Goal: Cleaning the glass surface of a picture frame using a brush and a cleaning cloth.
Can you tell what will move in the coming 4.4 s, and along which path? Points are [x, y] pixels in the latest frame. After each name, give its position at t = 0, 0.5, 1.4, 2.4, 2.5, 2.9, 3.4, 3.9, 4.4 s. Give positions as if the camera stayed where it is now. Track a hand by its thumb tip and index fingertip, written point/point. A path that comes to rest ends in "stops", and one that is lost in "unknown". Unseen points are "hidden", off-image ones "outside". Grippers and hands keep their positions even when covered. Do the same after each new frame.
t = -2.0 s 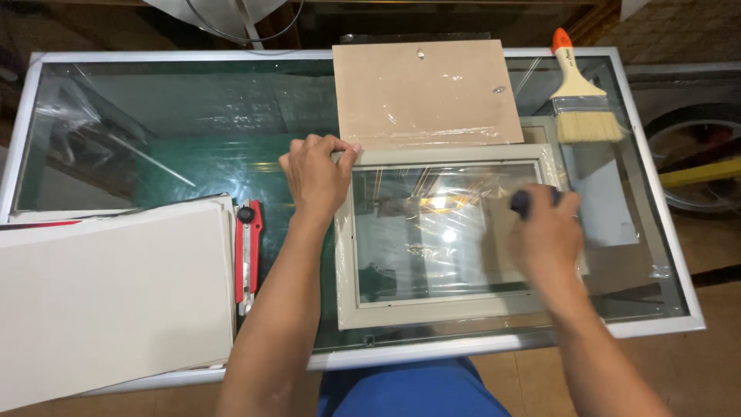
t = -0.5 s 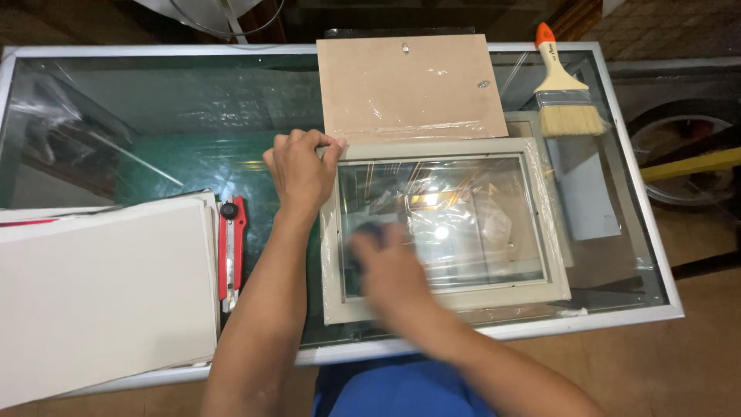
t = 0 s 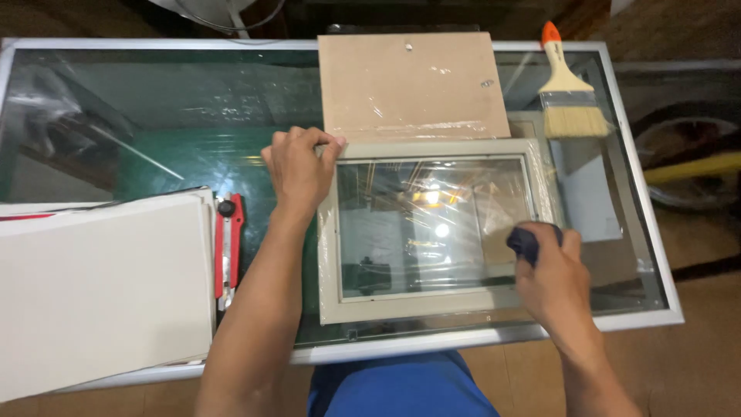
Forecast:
dark blue cleaning cloth: [529, 241] [508, 230] [451, 194] [425, 271] [408, 219] [398, 277] [377, 257] [339, 203] [542, 256]
left hand: [340, 146]/[333, 147] [343, 144]/[334, 147] [343, 144]/[334, 147] [343, 147]/[335, 149] [344, 146]/[335, 149] [344, 145]/[336, 147] [344, 145]/[335, 147] [335, 137]/[325, 129] [343, 142]/[333, 147]
right hand: [521, 265]/[519, 231] [508, 252]/[503, 218] [459, 214]/[451, 183] [440, 284]/[426, 262] [420, 239]/[413, 218] [420, 304]/[398, 274] [389, 279]/[372, 253] [359, 214]/[347, 195] [545, 269]/[536, 238]

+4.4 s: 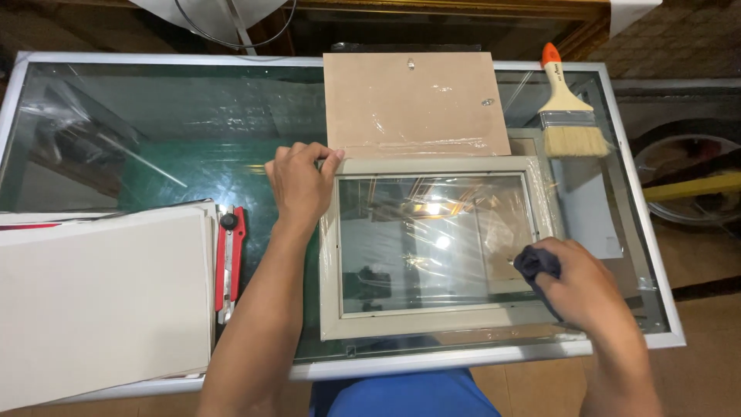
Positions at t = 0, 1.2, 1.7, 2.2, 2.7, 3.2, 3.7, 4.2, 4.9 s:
dark blue cleaning cloth: [537, 268] [512, 236] [411, 230] [344, 225] [521, 192] [338, 195] [374, 234] [439, 283] [481, 284]
right hand: [540, 281]/[531, 250] [508, 252]/[514, 221] [420, 250]/[414, 216] [358, 245]/[348, 216] [520, 208]/[530, 180] [351, 213]/[345, 185] [389, 248]/[378, 218] [445, 305]/[426, 271] [493, 300]/[468, 269]

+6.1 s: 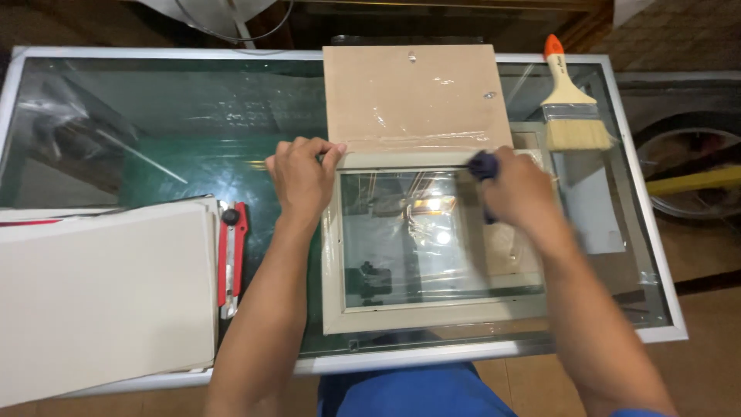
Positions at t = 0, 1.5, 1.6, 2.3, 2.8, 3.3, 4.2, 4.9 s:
dark blue cleaning cloth: [484, 170] [498, 215] [389, 244] [442, 258] [527, 257] [401, 249] [515, 205] [364, 289]
right hand: [490, 185]/[496, 166] [494, 227]/[492, 210] [398, 257]/[387, 239] [450, 283]/[435, 269] [528, 278]/[522, 270] [403, 270]/[398, 259] [511, 215]/[506, 206] [377, 305]/[353, 270]

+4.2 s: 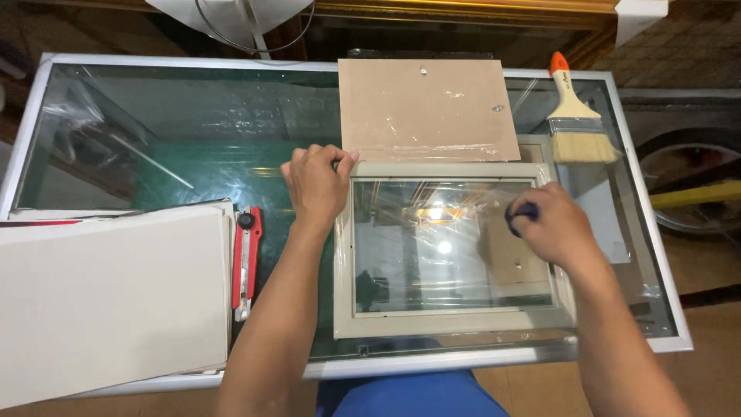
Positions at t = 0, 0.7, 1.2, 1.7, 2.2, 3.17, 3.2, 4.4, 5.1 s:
dark blue cleaning cloth: [522, 215] [376, 294] [391, 307] [398, 290] [427, 265] [476, 185] [475, 190] [364, 299] [356, 238]
right hand: [519, 225]/[514, 217] [388, 310]/[365, 275] [407, 325]/[388, 301] [412, 308]/[390, 272] [440, 278]/[421, 251] [472, 203]/[468, 179] [473, 203]/[470, 178] [382, 312]/[353, 276] [355, 255]/[359, 223]

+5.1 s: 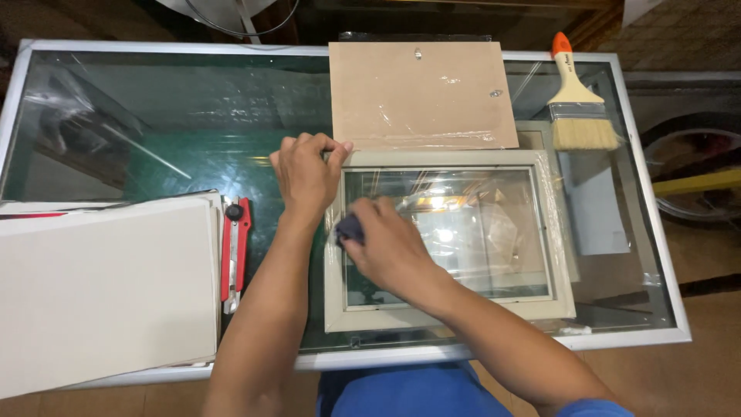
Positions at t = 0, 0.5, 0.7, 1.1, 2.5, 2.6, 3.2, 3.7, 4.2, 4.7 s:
dark blue cleaning cloth: [350, 229] [454, 181] [341, 183] [532, 187] [399, 211] [401, 213] [367, 169] [532, 181] [501, 173] [506, 171]
left hand: [349, 150]/[339, 156] [349, 148]/[339, 153] [347, 145]/[338, 153] [347, 145]/[339, 152] [414, 221]/[413, 207] [417, 222]/[406, 201] [364, 191]/[344, 173] [515, 197]/[501, 176] [484, 186]/[481, 157] [496, 178]/[503, 164]
right hand: [349, 247]/[353, 214] [447, 188]/[465, 172] [345, 200]/[354, 174] [524, 192]/[545, 177] [429, 262]/[411, 212] [437, 260]/[421, 206] [537, 155]/[528, 146] [545, 157]/[526, 146] [528, 155]/[525, 145] [526, 155]/[522, 145]

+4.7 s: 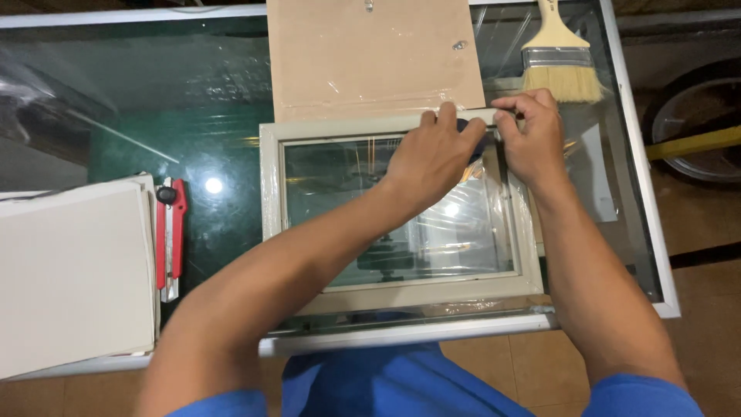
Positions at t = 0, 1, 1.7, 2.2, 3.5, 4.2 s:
dark blue cleaning cloth: [470, 137] [498, 227] [378, 237] [433, 235] [457, 193] [414, 160]
left hand: [460, 145]/[466, 128] [484, 240]/[493, 237] [361, 248]/[366, 251] [427, 241]/[434, 239] [455, 191]/[455, 189] [404, 155]/[421, 160]

